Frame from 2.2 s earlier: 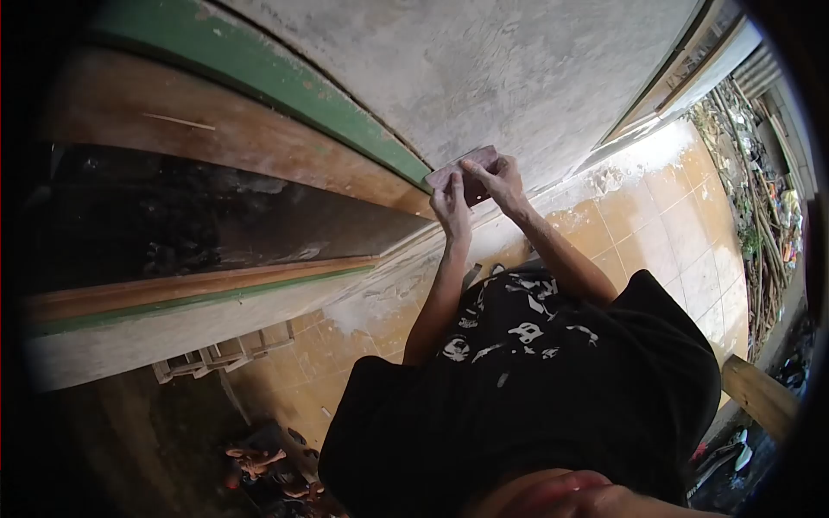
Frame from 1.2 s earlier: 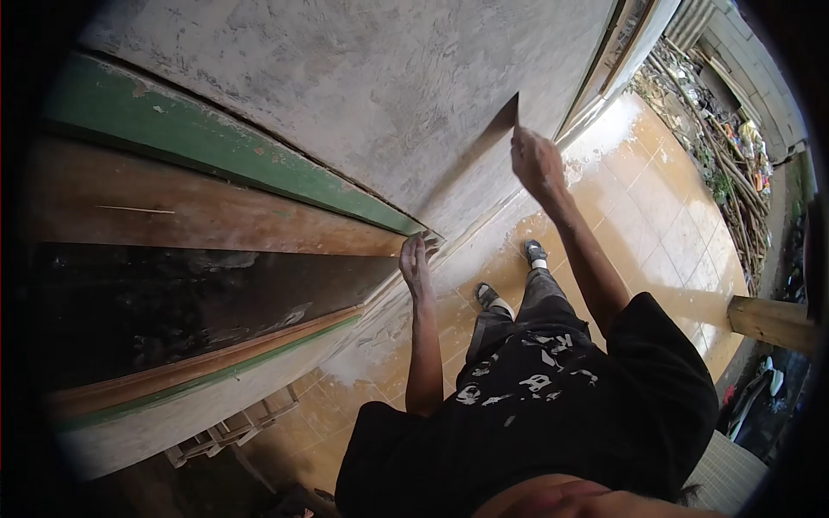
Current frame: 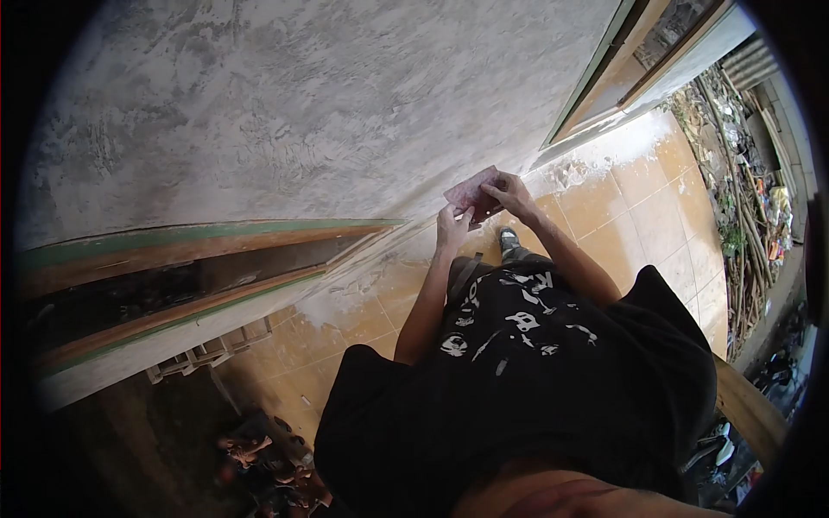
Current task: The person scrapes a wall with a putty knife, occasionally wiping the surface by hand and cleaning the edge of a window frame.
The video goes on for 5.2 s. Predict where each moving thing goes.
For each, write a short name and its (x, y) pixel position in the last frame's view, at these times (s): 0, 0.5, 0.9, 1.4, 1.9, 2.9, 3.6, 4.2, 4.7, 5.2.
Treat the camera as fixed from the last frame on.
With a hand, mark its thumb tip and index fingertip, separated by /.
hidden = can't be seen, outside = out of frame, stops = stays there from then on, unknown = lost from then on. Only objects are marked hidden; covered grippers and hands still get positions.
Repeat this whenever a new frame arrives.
red plastic putty knife: (477, 194) (473, 179) (471, 178) (469, 174) (464, 156) (462, 158) (460, 153) (444, 180) (419, 158) (395, 249)
left hand: (470, 208)/(463, 205) (464, 179)/(464, 176) (459, 174)/(463, 171) (456, 169)/(460, 167) (448, 156)/(453, 157) (443, 161)/(447, 162) (441, 149)/(445, 155) (439, 176)/(441, 161) (388, 231)/(392, 222) (395, 262)/(392, 244)
right hand: (485, 185)/(483, 185) (477, 163)/(476, 170) (476, 160)/(477, 166) (476, 157)/(474, 160) (473, 137)/(471, 145) (471, 138)/(474, 160) (467, 134)/(476, 160) (467, 190)/(448, 167) (417, 183)/(418, 177) (397, 261)/(402, 250)

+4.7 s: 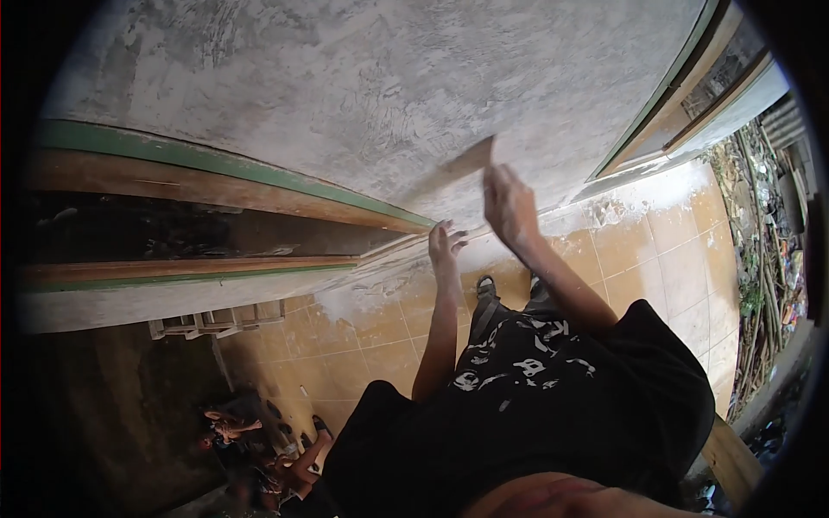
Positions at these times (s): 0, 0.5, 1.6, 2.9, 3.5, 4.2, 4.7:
red plastic putty knife: (492, 158) (452, 241) (481, 180) (467, 165) (473, 173) (472, 167) (457, 154)
left hand: (442, 227)/(445, 221) (449, 254)/(448, 237) (468, 174)/(467, 171) (450, 165)/(454, 161) (453, 164)/(461, 168) (451, 159)/(460, 162) (431, 146)/(440, 152)
right hand: (487, 181)/(487, 175) (455, 252)/(459, 244) (489, 161)/(487, 168) (477, 146)/(484, 160) (481, 148)/(490, 167) (479, 137)/(487, 156) (466, 120)/(476, 142)

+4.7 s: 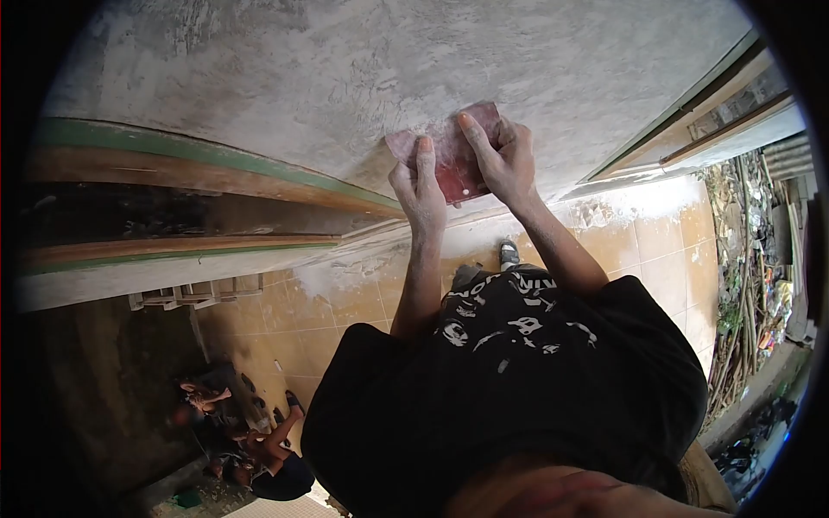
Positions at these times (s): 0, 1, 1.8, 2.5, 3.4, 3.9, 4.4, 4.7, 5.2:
red plastic putty knife: (449, 153) (349, 233) (434, 173) (429, 169) (428, 166) (472, 178) (442, 173) (436, 174) (435, 176)
left hand: (423, 142)/(431, 148) (423, 211)/(432, 204) (418, 166)/(420, 161) (410, 162)/(419, 168) (394, 171)/(402, 162) (460, 201)/(449, 175) (420, 168)/(406, 156) (419, 165)/(398, 155) (418, 165)/(396, 152)
right hand: (464, 120)/(471, 142) (374, 245)/(356, 222) (439, 155)/(440, 161) (439, 142)/(448, 165) (444, 180)/(448, 172) (503, 176)/(497, 166) (454, 157)/(453, 165) (448, 159)/(448, 167) (449, 160)/(446, 164)

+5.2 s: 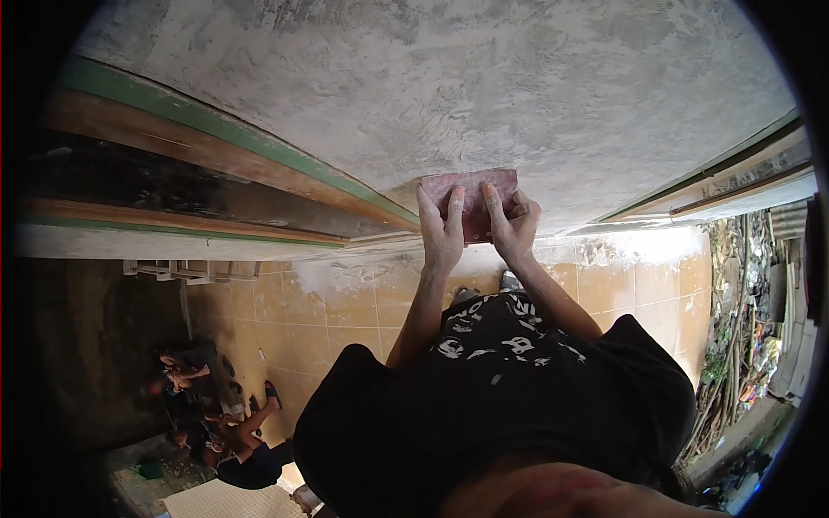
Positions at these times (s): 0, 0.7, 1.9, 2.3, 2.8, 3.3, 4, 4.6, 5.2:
red plastic putty knife: (471, 203) (473, 190) (500, 243) (480, 252) (412, 233) (378, 194) (354, 174) (373, 197) (360, 181)
left hand: (458, 190)/(436, 172) (455, 173)/(435, 156) (510, 259)/(482, 203) (429, 222)/(435, 235) (383, 230)/(394, 214) (359, 201)/(360, 186) (325, 172)/(331, 151) (348, 196)/(362, 171) (330, 179)/(344, 149)
right hand: (487, 190)/(483, 193) (494, 169)/(489, 179) (505, 269)/(500, 247) (494, 270)/(490, 257) (422, 234)/(428, 237) (394, 167)/(404, 197) (367, 139)/(382, 174) (384, 181)/(395, 207) (370, 159)/(382, 189)

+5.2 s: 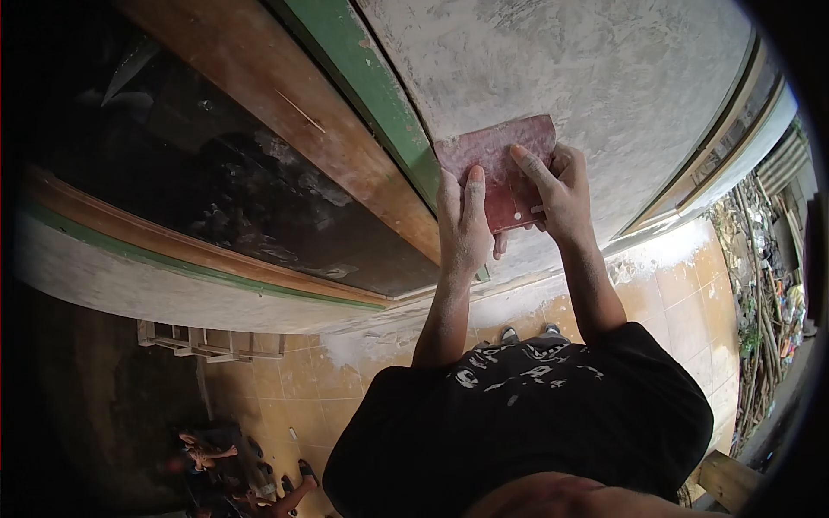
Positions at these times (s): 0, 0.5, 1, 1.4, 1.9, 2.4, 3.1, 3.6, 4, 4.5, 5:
red plastic putty knife: (501, 172) (521, 179) (560, 125) (535, 193) (526, 216) (505, 192) (504, 189) (501, 158) (506, 190) (616, 191) (621, 221)
left hand: (477, 170)/(473, 153) (489, 191)/(487, 180) (472, 222)/(480, 226) (508, 244)/(504, 220) (505, 217)/(496, 209) (475, 190)/(484, 208) (481, 184)/(490, 208) (463, 148)/(477, 165) (477, 180)/(488, 186) (519, 193)/(530, 141) (536, 146)/(560, 94)
right hand: (517, 149)/(522, 176) (525, 217)/(521, 196) (581, 132)/(584, 120) (550, 207)/(554, 203) (526, 239)/(528, 221) (517, 172)/(523, 203) (520, 167)/(529, 200) (515, 136)/(521, 168) (528, 217)/(520, 190) (642, 211)/(637, 211) (633, 243)/(636, 231)

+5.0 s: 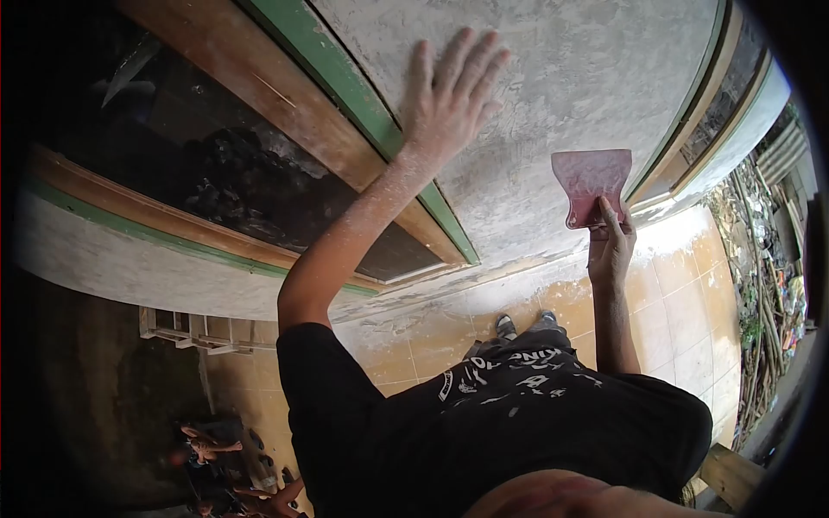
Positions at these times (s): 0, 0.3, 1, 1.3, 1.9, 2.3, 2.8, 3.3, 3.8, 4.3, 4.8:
red plastic putty knife: (592, 184) (605, 199) (576, 185) (583, 157) (583, 140) (584, 131) (599, 155) (599, 147) (603, 140) stops
left hand: (496, 112)/(509, 59) (523, 239)/(530, 208) (567, 184)/(564, 184) (567, 152)/(569, 160) (567, 138)/(569, 142) (565, 127)/(569, 134) (590, 154)/(588, 164) (590, 144)/(593, 154) (595, 135)/(598, 147) stops
right hand: (606, 205)/(609, 194) (615, 219)/(619, 203) (585, 186)/(580, 190) (596, 144)/(592, 161) (594, 124)/(601, 153) (595, 115)/(603, 143) (613, 139)/(606, 149) (609, 131)/(612, 155) (613, 122)/(615, 146) stops

